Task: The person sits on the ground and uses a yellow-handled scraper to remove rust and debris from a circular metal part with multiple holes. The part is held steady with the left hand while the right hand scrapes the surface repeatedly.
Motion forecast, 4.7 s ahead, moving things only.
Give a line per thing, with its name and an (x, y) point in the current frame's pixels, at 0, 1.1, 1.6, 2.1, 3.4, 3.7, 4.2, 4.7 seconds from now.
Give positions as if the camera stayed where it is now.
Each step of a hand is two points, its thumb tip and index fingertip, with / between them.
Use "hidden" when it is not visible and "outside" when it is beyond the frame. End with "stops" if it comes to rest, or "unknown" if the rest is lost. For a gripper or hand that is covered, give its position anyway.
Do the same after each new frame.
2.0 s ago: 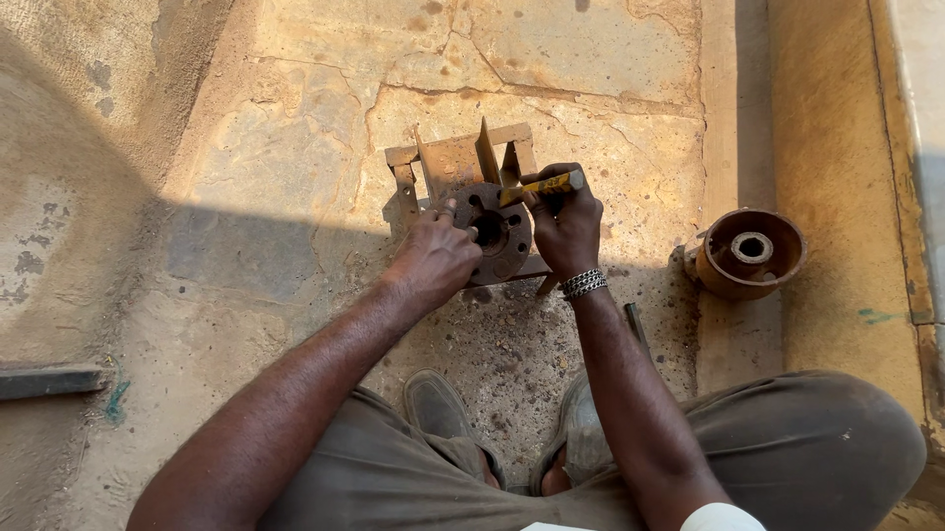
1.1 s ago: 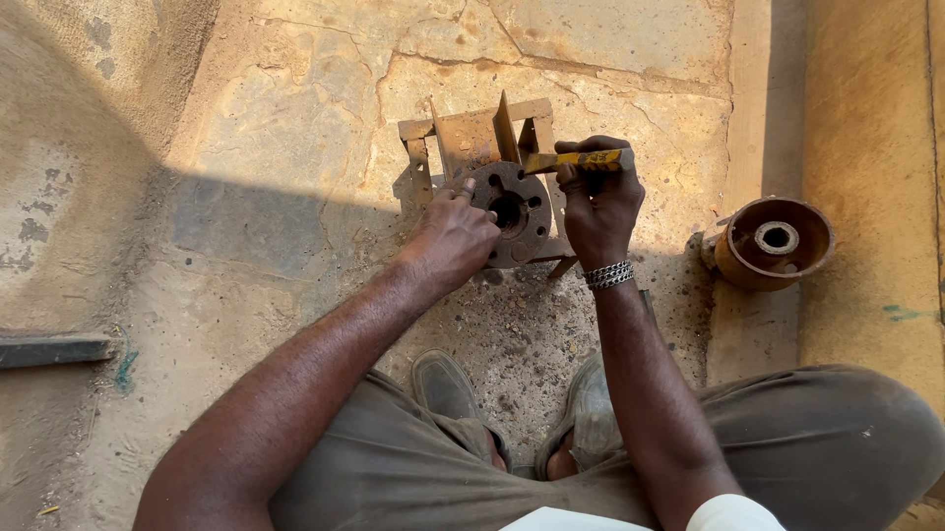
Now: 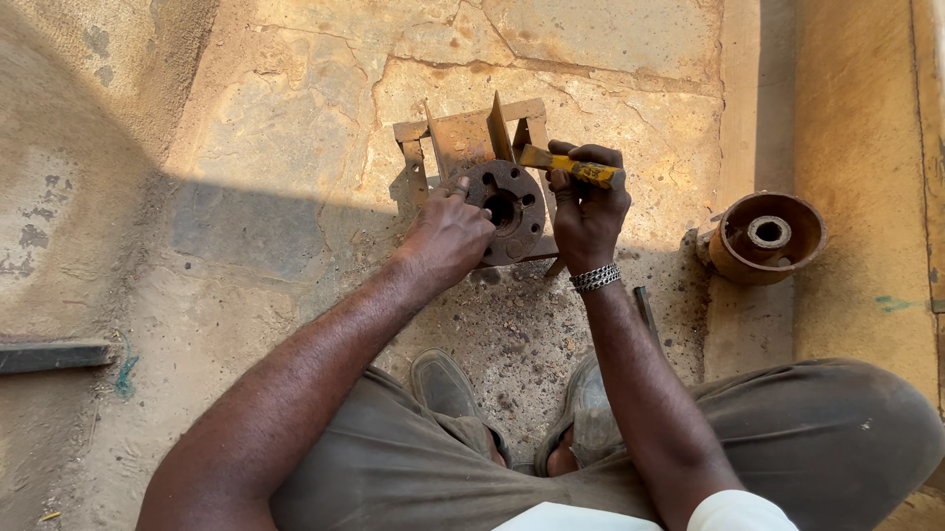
left hand: (453, 253)/(484, 221) (455, 233)/(462, 224) (457, 237)/(452, 236) (454, 237)/(449, 236) (460, 243)/(457, 240) (463, 242)/(457, 240) (466, 248)/(458, 245) (478, 276)/(446, 254)

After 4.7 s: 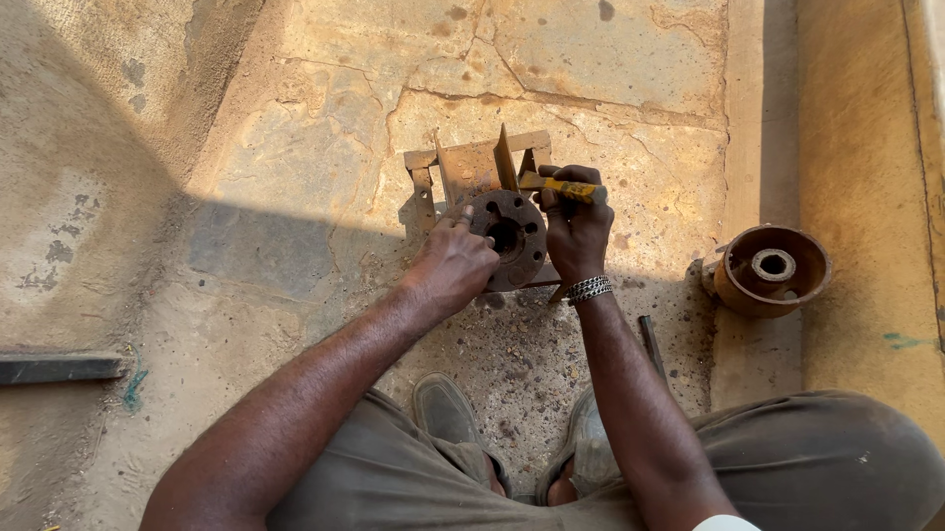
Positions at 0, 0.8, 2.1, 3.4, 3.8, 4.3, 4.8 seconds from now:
yellow-handled metal scraper: (563, 187) (579, 189) (561, 197) (573, 195) (569, 201) (563, 208) (556, 213)
left hand: (485, 298)/(454, 276) (475, 269)/(465, 265) (461, 270)/(480, 254) (475, 260)/(466, 262) (475, 263)/(464, 261) (475, 261)/(465, 260) (481, 258)/(469, 259)
right hand: (545, 189)/(556, 177) (577, 184)/(586, 174) (554, 210)/(572, 179) (571, 191)/(611, 174) (559, 196)/(596, 178) (551, 203)/(586, 180) (550, 205)/(581, 186)

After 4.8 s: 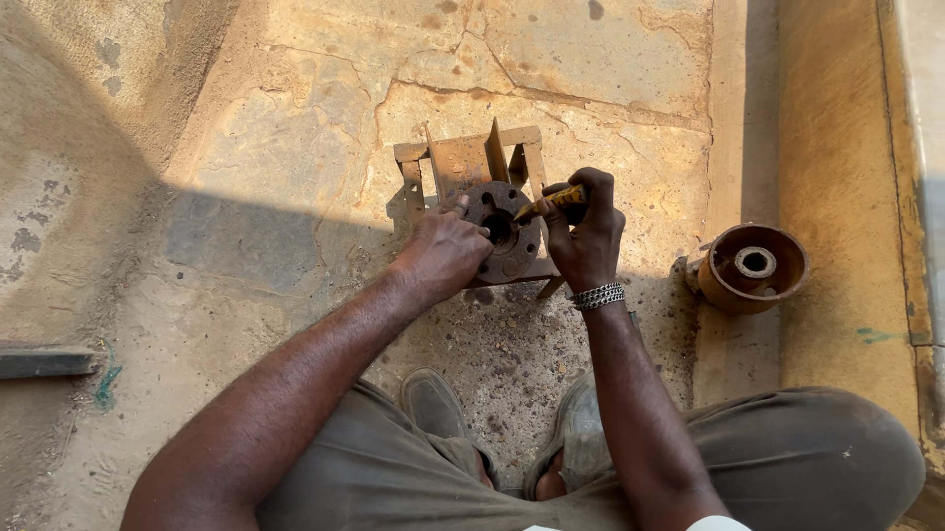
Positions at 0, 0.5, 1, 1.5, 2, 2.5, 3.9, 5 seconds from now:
yellow-handled metal scraper: (551, 204) (547, 199) (569, 183) (582, 180) (576, 190) (570, 195) (577, 189) (591, 181)
left hand: (473, 248)/(461, 249) (472, 245)/(458, 248) (474, 247)/(466, 245) (466, 262)/(454, 253) (470, 262)/(463, 257) (477, 269)/(457, 257) (468, 252)/(455, 255) (474, 250)/(468, 246)
right hand: (545, 195)/(577, 176) (543, 191)/(576, 176) (565, 182)/(599, 168) (574, 182)/(615, 157) (568, 183)/(604, 160) (564, 186)/(599, 163) (571, 184)/(608, 178) (585, 176)/(625, 169)

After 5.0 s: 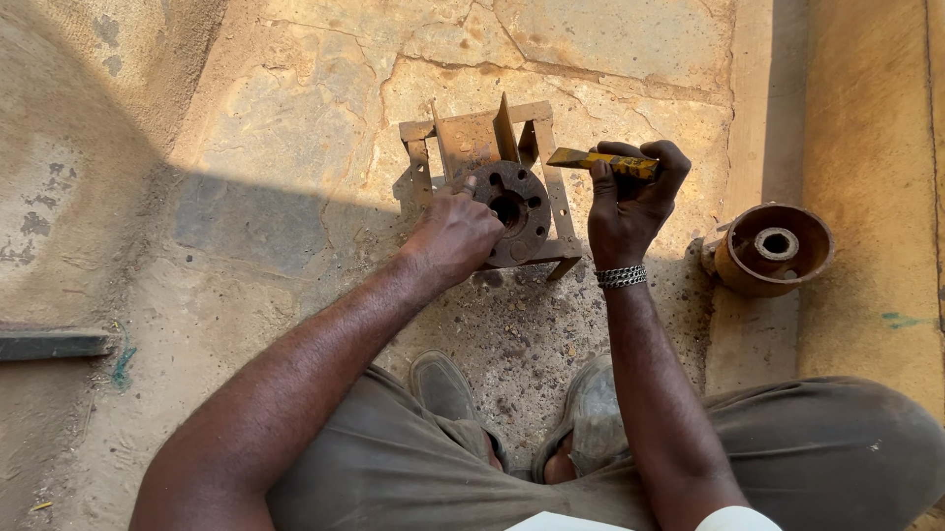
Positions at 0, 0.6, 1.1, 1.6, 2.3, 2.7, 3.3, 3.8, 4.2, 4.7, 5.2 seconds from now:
yellow-handled metal scraper: (602, 162) (578, 174) (584, 173) (590, 169) (573, 186) (599, 165) (589, 173) (600, 167) (581, 176) (592, 163) (592, 166)
left hand: (480, 234)/(474, 229) (470, 223)/(457, 235) (473, 223)/(464, 228) (472, 217)/(455, 233) (475, 218)/(462, 234) (472, 219)/(457, 235) (474, 222)/(459, 235) (472, 222)/(455, 235) (468, 218)/(455, 236) (470, 221)/(456, 235) (464, 223)/(447, 239)
right hand: (597, 157)/(638, 150) (575, 174)/(611, 167) (582, 170)/(620, 161) (587, 164)/(629, 156) (572, 180)/(602, 165) (593, 166)/(630, 161) (591, 168)/(625, 161) (592, 168)/(628, 165) (587, 169)/(619, 159) (599, 161)/(630, 156) (595, 162)/(627, 157)

